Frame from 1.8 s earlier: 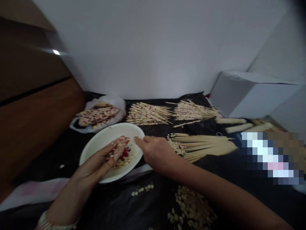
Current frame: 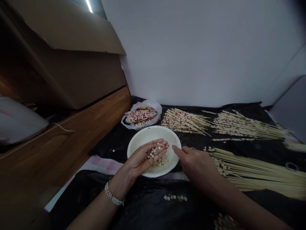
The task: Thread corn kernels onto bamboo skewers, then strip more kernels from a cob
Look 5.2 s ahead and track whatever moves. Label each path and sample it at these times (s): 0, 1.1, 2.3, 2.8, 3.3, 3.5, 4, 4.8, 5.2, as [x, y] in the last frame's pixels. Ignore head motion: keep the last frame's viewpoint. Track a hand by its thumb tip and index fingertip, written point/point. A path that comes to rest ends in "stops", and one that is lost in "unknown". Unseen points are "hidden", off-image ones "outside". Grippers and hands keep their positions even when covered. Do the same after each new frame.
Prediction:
left hand: [159, 145]/[162, 138] [157, 144]/[158, 138] [156, 156]/[159, 137] [158, 147]/[159, 139] [156, 144]/[155, 138] stops

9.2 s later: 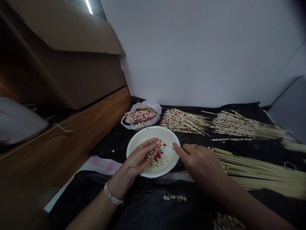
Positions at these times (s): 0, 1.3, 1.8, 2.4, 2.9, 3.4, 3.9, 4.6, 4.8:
bamboo skewer with corn kernels: [172, 146] [182, 145] [174, 147] [179, 143] [173, 147] stops
handful of corn kernels: [152, 152] [144, 147] [151, 153] [150, 152] [152, 151] stops
left hand: [157, 144]/[157, 139] [145, 137]/[147, 133] [153, 142]/[153, 138] [152, 142]/[153, 137] [151, 154]/[157, 139] [153, 145]/[159, 141] [152, 139]/[160, 140] [155, 144]/[158, 139] [155, 144]/[158, 139]
right hand: [186, 154]/[175, 145] [191, 148]/[198, 160] [186, 151]/[191, 163] [184, 150]/[184, 143] [189, 154]/[178, 151] [188, 154]/[177, 151] [188, 153]/[175, 147] stops

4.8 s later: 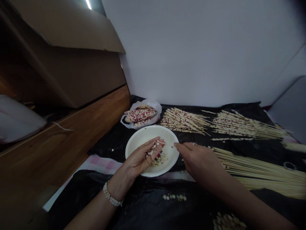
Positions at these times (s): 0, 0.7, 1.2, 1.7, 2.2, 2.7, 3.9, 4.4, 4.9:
handful of corn kernels: [153, 150] [153, 151] [152, 151] [152, 152] [153, 153] [152, 155] [158, 155] [154, 152] [153, 153]
left hand: [155, 143]/[158, 138] [157, 145]/[158, 137] [157, 145]/[157, 136] [158, 146]/[157, 138] [158, 147]/[158, 140] [158, 148]/[158, 141] [162, 147]/[164, 144] [158, 150]/[161, 140] [158, 146]/[160, 139]
right hand: [188, 153]/[176, 147] [189, 155]/[173, 145] [189, 156]/[173, 145] [188, 158]/[173, 146] [182, 158]/[171, 147] [180, 158]/[172, 149] [181, 158]/[173, 148] [187, 157]/[175, 148] [187, 158]/[174, 150]

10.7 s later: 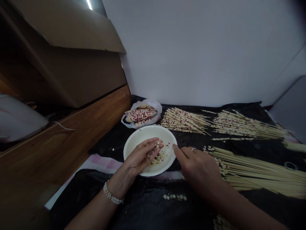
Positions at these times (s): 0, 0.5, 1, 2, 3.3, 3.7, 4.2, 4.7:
right hand: [188, 157]/[174, 146] [186, 157]/[174, 146] [183, 158]/[173, 147] [187, 157]/[174, 146] [185, 157]/[174, 147] [185, 157]/[174, 146] [183, 159]/[172, 147] [181, 158]/[172, 147]

